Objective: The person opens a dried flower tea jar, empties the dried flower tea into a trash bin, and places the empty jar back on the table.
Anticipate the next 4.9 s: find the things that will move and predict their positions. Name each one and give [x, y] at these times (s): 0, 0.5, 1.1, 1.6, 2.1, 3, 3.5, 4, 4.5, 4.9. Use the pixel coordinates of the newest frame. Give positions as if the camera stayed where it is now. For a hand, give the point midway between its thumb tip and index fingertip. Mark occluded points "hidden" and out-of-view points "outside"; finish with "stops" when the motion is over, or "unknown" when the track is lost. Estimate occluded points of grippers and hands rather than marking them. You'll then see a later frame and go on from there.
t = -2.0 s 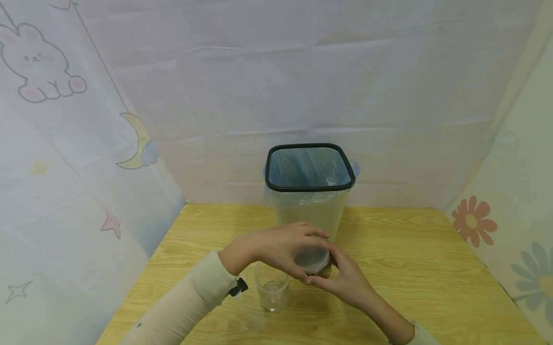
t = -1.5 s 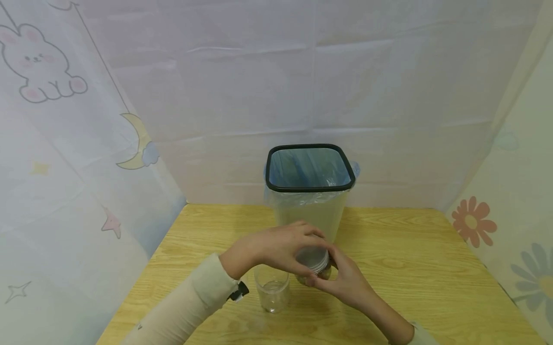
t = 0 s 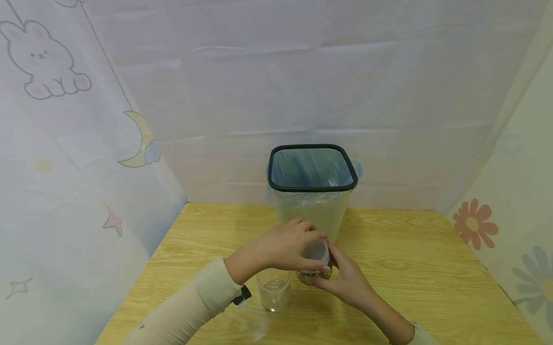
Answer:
clear jar of dried flower tea: [315, 267] [316, 267] [318, 262] [322, 257] [332, 250] [349, 234] [356, 223] [365, 211] [365, 204] [365, 195]
translucent round jar lid: [314, 252] [311, 249] [301, 246] [287, 241] [269, 236] [232, 248] [218, 253] [211, 260] [206, 268] [203, 273]
left hand: [334, 255] [330, 251] [322, 247] [308, 243] [288, 238] [250, 246] [235, 252] [226, 261] [219, 269] [216, 277]
right hand: [317, 258] [318, 259] [322, 258] [328, 256] [338, 250] [355, 233] [365, 222] [373, 211] [372, 204] [372, 195]

